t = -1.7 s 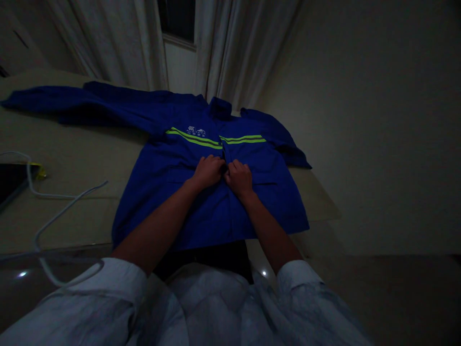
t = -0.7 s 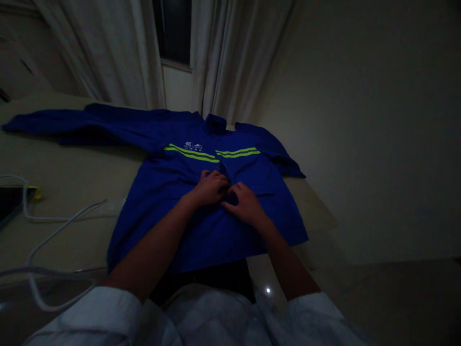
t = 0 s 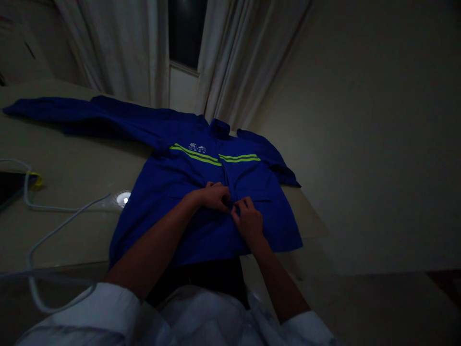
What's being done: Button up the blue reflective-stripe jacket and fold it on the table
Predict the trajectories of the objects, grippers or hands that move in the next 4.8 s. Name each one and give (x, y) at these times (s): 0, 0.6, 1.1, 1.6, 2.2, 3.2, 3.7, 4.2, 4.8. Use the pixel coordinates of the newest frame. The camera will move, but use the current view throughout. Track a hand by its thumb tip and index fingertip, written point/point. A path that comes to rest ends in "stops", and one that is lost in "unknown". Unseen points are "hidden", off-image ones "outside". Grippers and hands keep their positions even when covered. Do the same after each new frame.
left hand: (225, 211)/(225, 206) (235, 193)/(233, 197) (227, 202)/(230, 196) stops
right hand: (235, 208)/(234, 207) (232, 205)/(232, 202) (230, 200)/(231, 199) stops

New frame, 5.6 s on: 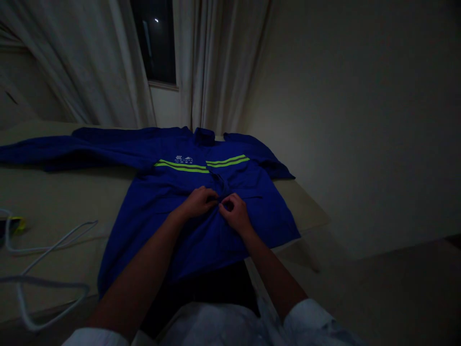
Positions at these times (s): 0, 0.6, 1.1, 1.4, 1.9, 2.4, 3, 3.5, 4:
left hand: (214, 202)/(217, 202) (215, 206)/(216, 204) (217, 202)/(217, 205) (215, 207)/(219, 204) (221, 205)/(219, 205) (221, 203)/(221, 204) (215, 208)/(216, 210) stops
right hand: (220, 205)/(222, 207) (219, 205)/(222, 206) (223, 211)/(224, 210) (222, 209)/(224, 208) (225, 210)/(227, 207) (223, 208)/(225, 210) (224, 210)/(224, 210) stops

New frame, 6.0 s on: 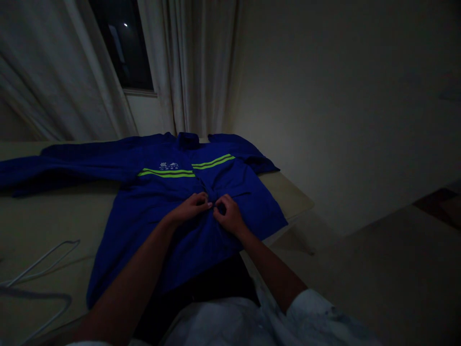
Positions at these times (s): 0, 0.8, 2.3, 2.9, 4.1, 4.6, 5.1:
blue reflective-stripe jacket: (191, 187) (191, 188) (191, 189) (193, 184) (189, 183) (195, 175) (192, 177)
right hand: (215, 209)/(216, 208) (216, 208)/(217, 208) (238, 197)/(236, 195) (202, 199)/(203, 189) (186, 189)/(189, 177) stops

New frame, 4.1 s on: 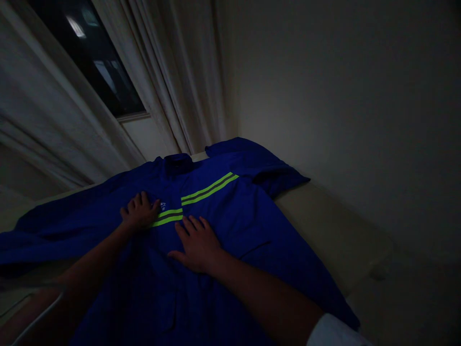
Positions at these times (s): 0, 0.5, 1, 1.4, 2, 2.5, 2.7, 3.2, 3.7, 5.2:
blue reflective-stripe jacket: (181, 227) (185, 218) (184, 218) (180, 219) (186, 234) (188, 231) (190, 230) stops
right hand: (167, 254)/(176, 224) (166, 254)/(175, 224) (169, 252)/(176, 225) (175, 244)/(181, 225) (191, 234)/(193, 218) (197, 234)/(196, 228) (196, 239)/(198, 229) (189, 241)/(195, 229) (200, 230)/(201, 226) (197, 230)/(198, 226)

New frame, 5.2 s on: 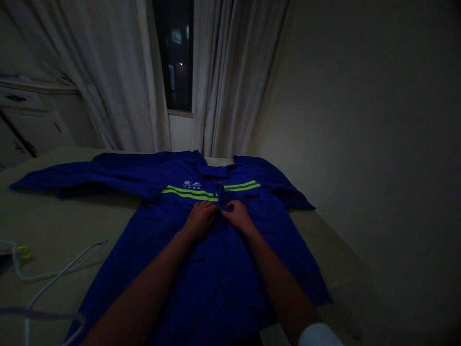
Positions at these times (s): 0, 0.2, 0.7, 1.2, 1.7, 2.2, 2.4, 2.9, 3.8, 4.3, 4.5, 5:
left hand: (215, 211)/(219, 212) (214, 211)/(219, 210) (215, 211)/(218, 211) (216, 212)/(218, 212) (213, 209)/(216, 209) (214, 209)/(216, 209) (214, 212)/(217, 210) (219, 214)/(219, 203) (217, 210)/(219, 201) (215, 208)/(218, 203) stops
right hand: (223, 210)/(224, 208) (224, 213)/(223, 211) (221, 214)/(220, 212) (222, 213)/(220, 211) (226, 214)/(223, 212) (219, 232)/(221, 233) (219, 234)/(221, 232) (219, 306)/(224, 243) outside (219, 207)/(219, 196) (227, 207)/(222, 197) (224, 208)/(223, 205)

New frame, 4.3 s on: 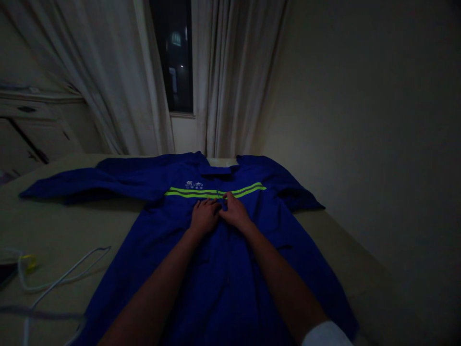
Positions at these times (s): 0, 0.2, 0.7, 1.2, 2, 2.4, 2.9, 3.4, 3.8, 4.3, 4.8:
right hand: (222, 209)/(222, 197) (231, 209)/(225, 199) (228, 210)/(226, 207) (227, 210)/(226, 207) (226, 208)/(224, 210) (225, 211)/(224, 210) (224, 205)/(223, 208) stops

